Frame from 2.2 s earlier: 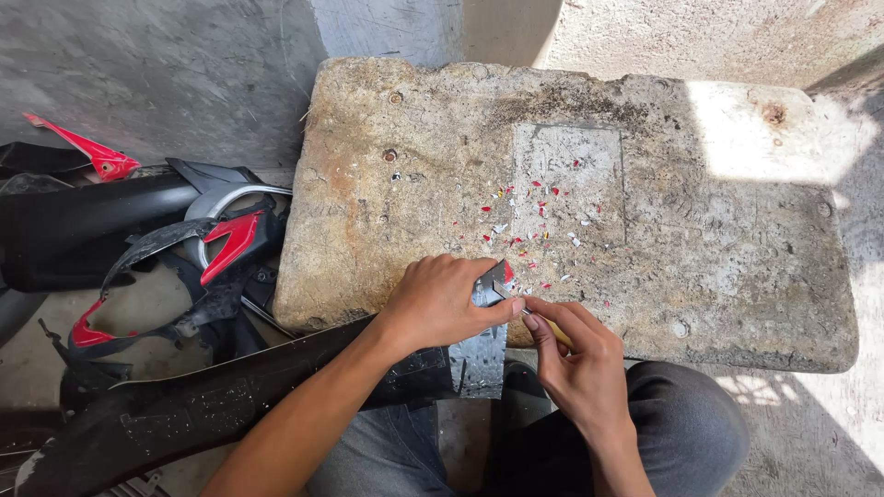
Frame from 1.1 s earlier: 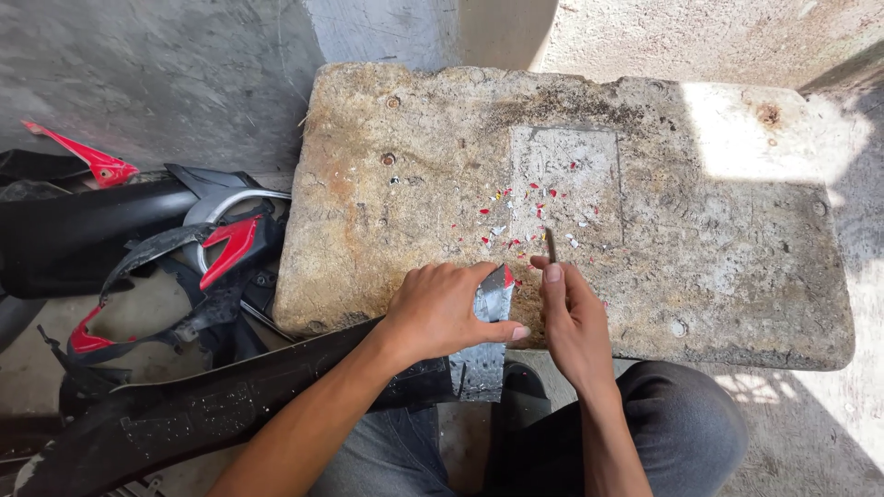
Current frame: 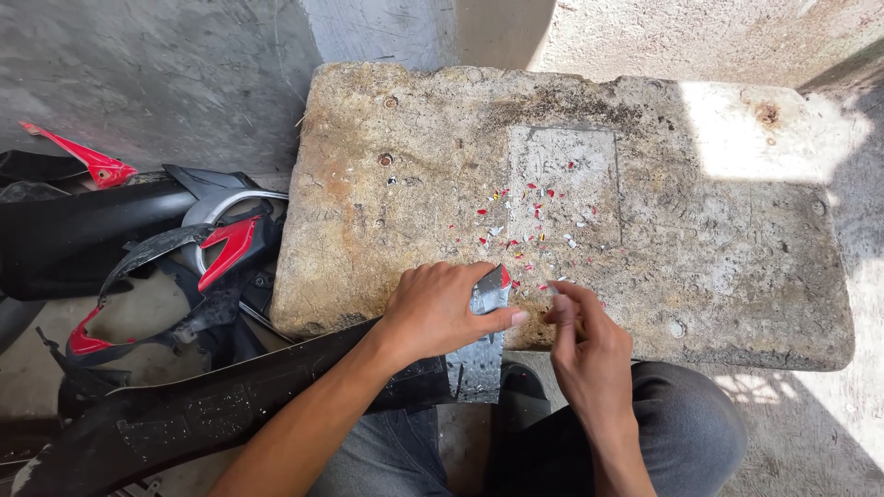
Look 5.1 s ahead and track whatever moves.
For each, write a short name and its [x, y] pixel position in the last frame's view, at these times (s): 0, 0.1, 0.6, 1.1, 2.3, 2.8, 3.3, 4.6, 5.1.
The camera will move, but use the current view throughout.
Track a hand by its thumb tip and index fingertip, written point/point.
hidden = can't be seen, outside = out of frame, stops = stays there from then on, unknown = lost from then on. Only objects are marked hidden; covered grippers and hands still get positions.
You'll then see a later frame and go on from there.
long black plastic motorcycle panel: [262, 395] [262, 394] [262, 394] [263, 394] [262, 399] [265, 401] [260, 408] [246, 406] [260, 405]
yellow utility knife: [569, 315] [563, 306] [562, 326] [561, 324] [570, 294] [551, 286] [541, 332] [559, 332] [556, 355]
left hand: [522, 317]/[484, 285] [522, 334]/[484, 271] [526, 321]/[487, 269] [519, 307]/[487, 294] [524, 320]/[481, 281] [514, 313]/[473, 284] [516, 330]/[477, 287] [518, 326]/[488, 329] [523, 336]/[495, 320]
right hand: [556, 303]/[552, 286] [567, 292]/[555, 290] [530, 316]/[533, 293] [530, 320]/[528, 306] [568, 292]/[569, 280] [557, 289]/[536, 273] [521, 327]/[519, 308] [534, 323]/[535, 303] [534, 352]/[535, 335]

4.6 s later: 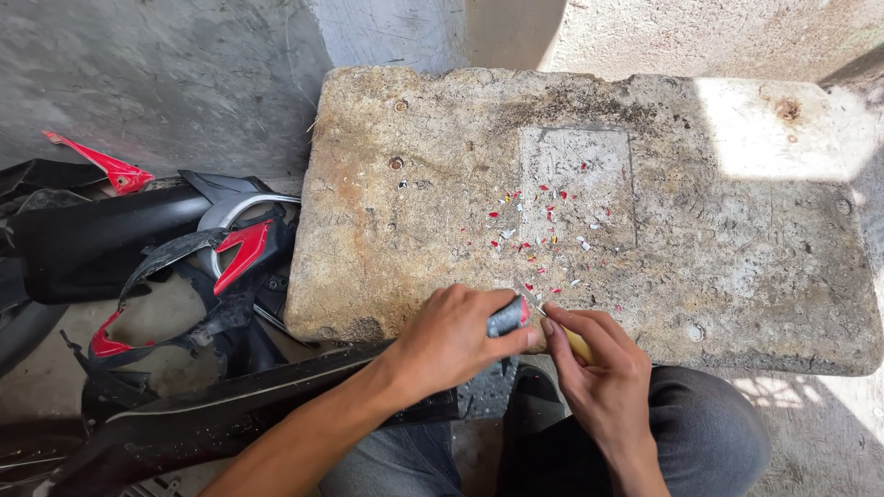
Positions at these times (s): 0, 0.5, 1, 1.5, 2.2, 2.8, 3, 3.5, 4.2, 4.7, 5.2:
long black plastic motorcycle panel: [262, 406] [275, 405] [281, 412] [275, 431] [270, 425] stops
yellow utility knife: [575, 341] [571, 364] [557, 346] [544, 313] [545, 299] [546, 294] [542, 303] [543, 300] [544, 298] [550, 294] [545, 310]
left hand: [532, 333]/[501, 336] [537, 343]/[509, 327] [522, 328]/[492, 322] [497, 305]/[488, 278] [499, 291]/[490, 276] [502, 283]/[468, 297] [504, 292]/[481, 297] [504, 288]/[489, 274] [504, 288]/[483, 272] [510, 286]/[485, 275] [499, 295]/[491, 285]
right hand: [549, 331]/[550, 311] [549, 360]/[550, 344] [537, 348]/[534, 324] [520, 308]/[510, 297] [518, 292]/[509, 284] [523, 285]/[512, 278] [518, 298]/[511, 293] [519, 294]/[510, 288] [521, 290]/[512, 283] [528, 286]/[520, 275] [519, 300]/[515, 292]

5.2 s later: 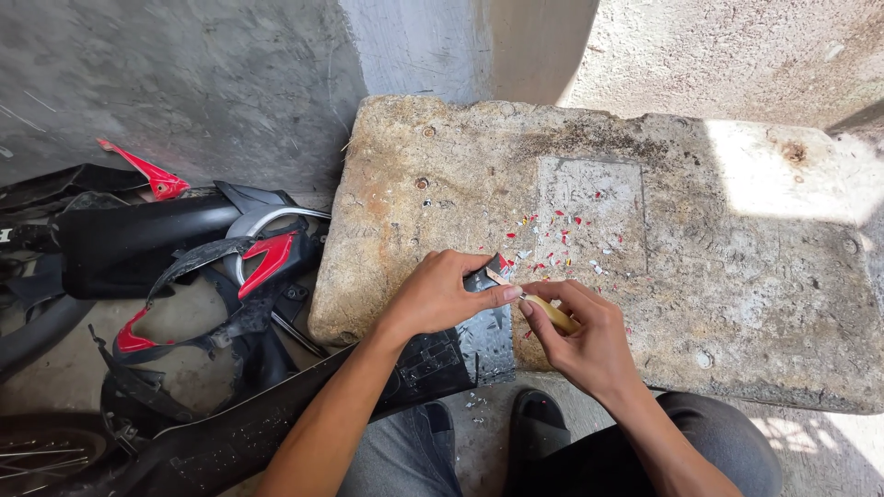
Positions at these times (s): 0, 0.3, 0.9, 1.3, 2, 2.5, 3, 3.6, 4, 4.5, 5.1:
yellow utility knife: [551, 312] [548, 311] [547, 311] [548, 311] [548, 308] [563, 301] [556, 313] [558, 315] [557, 313] [572, 287] [565, 311]
left hand: [509, 295]/[502, 288] [509, 291]/[494, 294] [511, 295]/[481, 305] [511, 290]/[489, 296] [512, 283]/[488, 297] [525, 308]/[494, 300] [519, 293]/[493, 288] [524, 295]/[496, 298] [521, 292]/[495, 296] [528, 307]/[492, 311] [523, 315]/[499, 295]
right hand: [528, 303]/[524, 295] [525, 300]/[521, 294] [526, 304]/[519, 296] [525, 304]/[517, 296] [528, 299]/[522, 293] [538, 296]/[538, 278] [531, 308]/[525, 296] [534, 311]/[527, 299] [533, 310]/[526, 298] [580, 274]/[559, 282] [544, 319]/[541, 302]

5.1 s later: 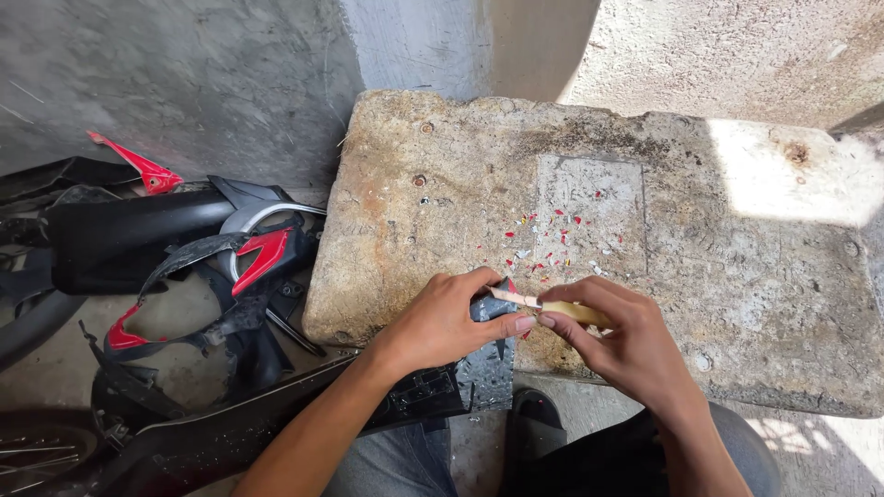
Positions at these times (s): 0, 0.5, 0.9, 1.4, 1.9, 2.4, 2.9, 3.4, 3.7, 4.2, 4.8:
yellow utility knife: [569, 312] [575, 318] [577, 321] [575, 324] [576, 323] [578, 325] [581, 327] [590, 330] stops
left hand: [527, 317]/[501, 295] [527, 320]/[495, 323] [529, 321]/[491, 322] [530, 319]/[497, 293] [532, 314]/[489, 321] [533, 317]/[487, 327] [534, 314]/[484, 323] [540, 333]/[490, 329] [536, 324]/[490, 317] [541, 332]/[494, 333] [537, 324]/[489, 335]
right hand: [548, 320]/[545, 303] [549, 325]/[546, 318] [551, 329]/[548, 322] [553, 327]/[549, 320] [556, 327]/[550, 317] [556, 329]/[550, 319] [553, 327]/[557, 323] [561, 335]/[560, 330] [561, 339]/[562, 333] [567, 341]/[564, 335] [566, 338]/[560, 327]

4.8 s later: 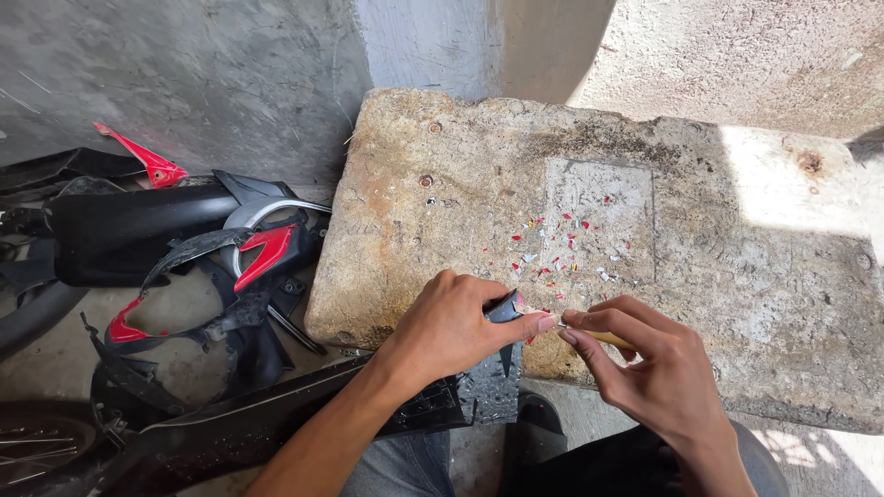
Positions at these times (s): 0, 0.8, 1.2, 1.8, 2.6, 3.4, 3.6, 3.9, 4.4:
left hand: [547, 326]/[497, 335] [552, 329]/[503, 330] [550, 326]/[504, 330] [555, 334]/[498, 338] [559, 328]/[500, 334] [552, 320]/[491, 338] [551, 334]/[473, 339] [552, 335]/[495, 334] [554, 326]/[492, 338]

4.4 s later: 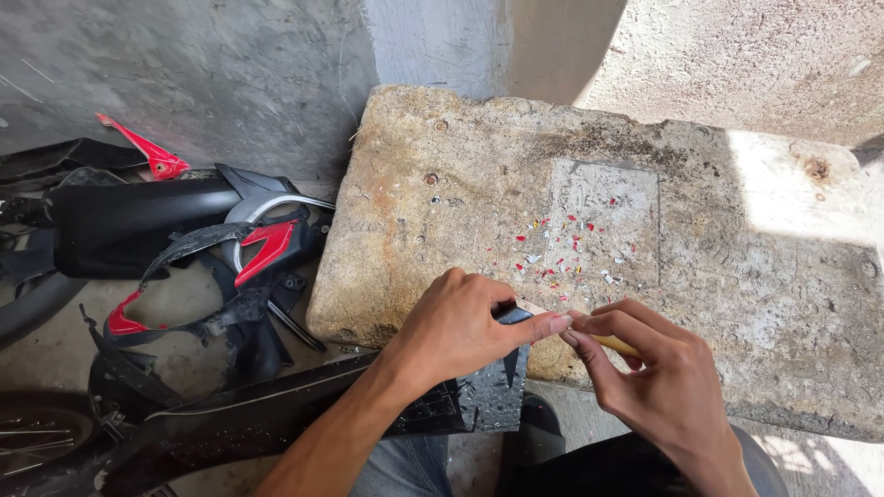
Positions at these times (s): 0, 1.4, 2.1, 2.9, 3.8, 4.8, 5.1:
long black plastic motorcycle panel: [286, 418] [287, 418] [286, 417] [285, 418] [298, 414] [395, 360] [426, 353]
yellow utility knife: [605, 341] [603, 343] [608, 347] [607, 341] [594, 305] [734, 349] [734, 349]
left hand: [559, 324]/[496, 336] [567, 330]/[504, 332] [567, 326]/[500, 340] [566, 326]/[493, 342] [518, 267]/[494, 327] [505, 175]/[471, 230] [532, 145]/[499, 196]
right hand: [578, 342]/[579, 339] [579, 344]/[580, 342] [579, 344]/[584, 343] [581, 340]/[583, 339] [551, 296]/[552, 290] [585, 281]/[594, 234] [504, 353]/[466, 295]

